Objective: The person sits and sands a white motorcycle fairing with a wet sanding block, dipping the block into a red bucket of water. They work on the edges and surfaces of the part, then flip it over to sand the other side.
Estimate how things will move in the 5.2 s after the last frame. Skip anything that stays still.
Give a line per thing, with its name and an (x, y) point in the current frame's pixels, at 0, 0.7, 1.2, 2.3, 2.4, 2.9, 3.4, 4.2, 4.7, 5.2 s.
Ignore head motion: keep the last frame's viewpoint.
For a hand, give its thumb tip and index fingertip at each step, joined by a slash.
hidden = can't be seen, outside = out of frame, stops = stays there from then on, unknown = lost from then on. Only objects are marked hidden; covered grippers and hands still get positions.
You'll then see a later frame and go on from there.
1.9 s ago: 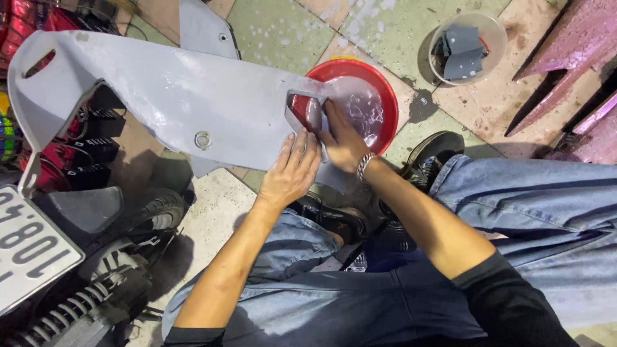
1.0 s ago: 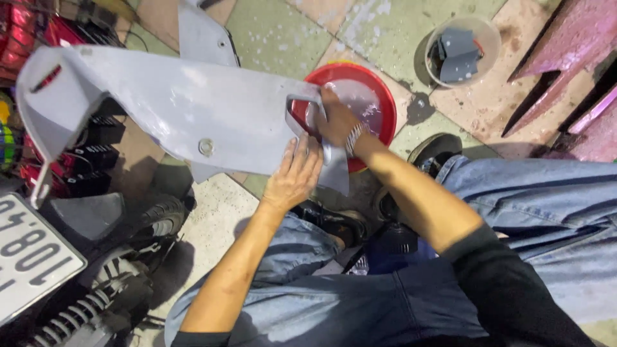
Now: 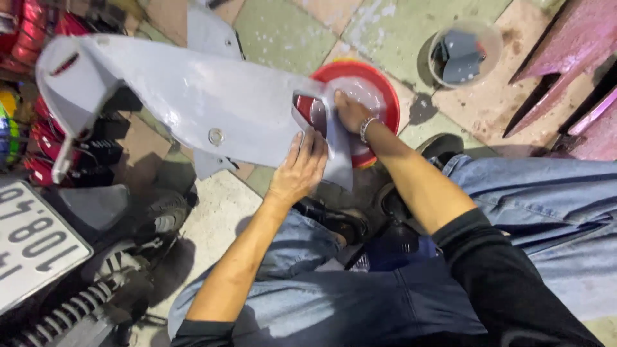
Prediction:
right hand: (333, 89)/(339, 97) (342, 101)/(345, 117) (329, 109)/(335, 103) (324, 120)/(325, 98) (324, 108)/(328, 89) (315, 106)/(321, 92) (326, 120)/(332, 104) (329, 123)/(332, 106) (333, 113)/(333, 103) (335, 98)/(336, 93)

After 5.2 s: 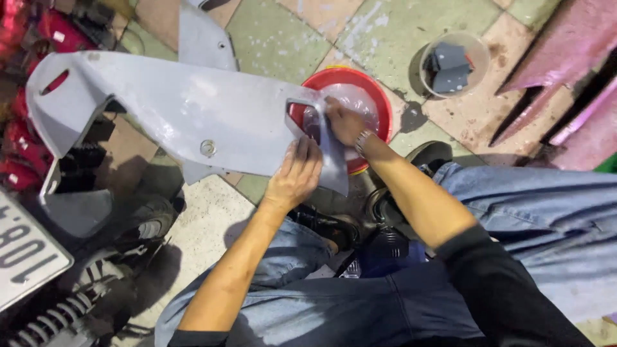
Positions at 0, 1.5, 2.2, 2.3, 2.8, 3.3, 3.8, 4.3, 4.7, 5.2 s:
right hand: (327, 103)/(327, 98) (331, 90)/(338, 104) (335, 102)/(347, 110) (337, 95)/(348, 106) (332, 106)/(342, 119) (321, 128)/(325, 107) (324, 150)/(328, 127) (328, 182)/(332, 149) (329, 187)/(331, 155) (322, 152)/(326, 126)

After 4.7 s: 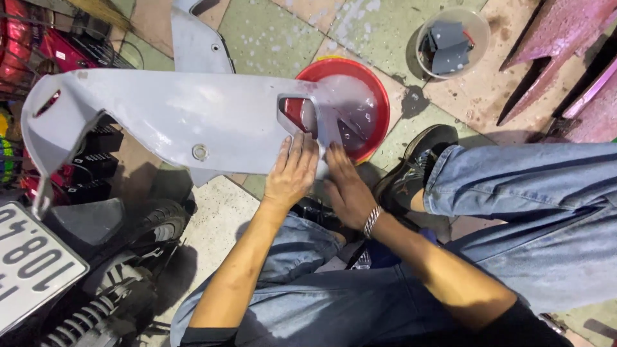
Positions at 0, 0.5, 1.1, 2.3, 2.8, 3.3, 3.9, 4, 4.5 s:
right hand: (326, 183)/(326, 150) (317, 148)/(320, 121) (315, 123)/(323, 104) (308, 114)/(321, 91) (306, 115)/(317, 92) (307, 130)/(317, 102) (303, 107)/(315, 85) (300, 106)/(314, 82) (304, 103)/(312, 93)

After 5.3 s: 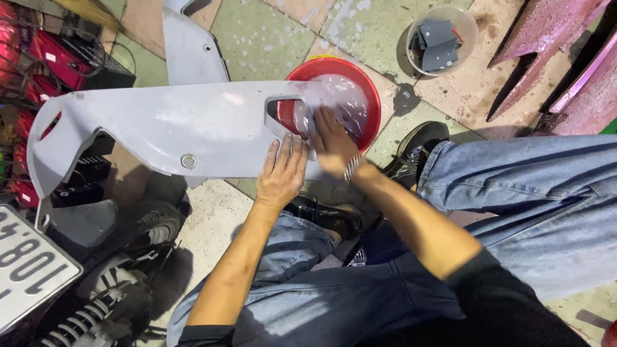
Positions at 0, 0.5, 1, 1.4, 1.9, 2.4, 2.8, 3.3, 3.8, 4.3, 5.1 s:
right hand: (311, 134)/(313, 109) (306, 126)/(311, 102) (305, 134)/(310, 108) (302, 126)/(309, 102) (304, 137)/(311, 108) (307, 158)/(313, 128) (301, 140)/(312, 107) (313, 151)/(319, 119) (315, 163)/(323, 132) (309, 154)/(314, 126) (312, 160)/(314, 129)

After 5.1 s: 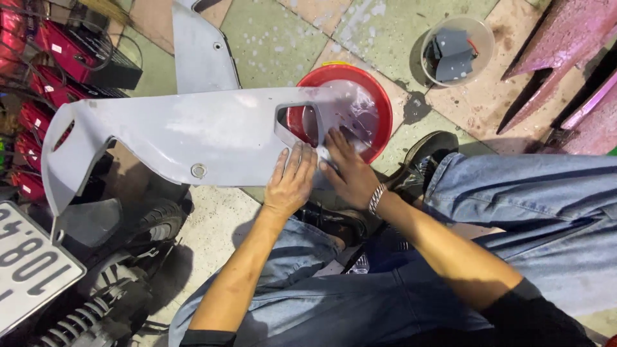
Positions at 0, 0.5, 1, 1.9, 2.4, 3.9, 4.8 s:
right hand: (321, 168)/(324, 136) (321, 171)/(324, 138) (315, 158)/(318, 126) (308, 142)/(317, 114) (334, 95)/(337, 93) (338, 158)/(327, 137) (317, 144)/(326, 118)

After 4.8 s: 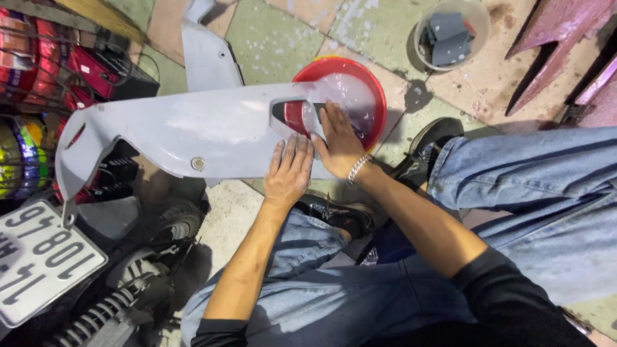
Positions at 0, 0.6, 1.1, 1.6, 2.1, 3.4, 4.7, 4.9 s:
white motorcycle fairing: (195, 131) (195, 133) (195, 133) (198, 135) (195, 140) (197, 150) (197, 149) (197, 154)
dark sanding block: (328, 108) (335, 133) (336, 122) (329, 100) (329, 103) (324, 105) (323, 108) (322, 111)
left hand: (306, 158)/(311, 141) (305, 156)/(309, 140) (305, 156)/(309, 139) (313, 181)/(314, 145) (273, 167)/(222, 195) (306, 164)/(280, 167) (314, 174)/(290, 179) (312, 170)/(289, 175)
right hand: (313, 136)/(321, 111) (321, 166)/(322, 136) (319, 152)/(324, 125) (312, 125)/(320, 97) (310, 129)/(316, 103) (311, 131)/(310, 105) (303, 142)/(311, 111) (299, 144)/(309, 113)

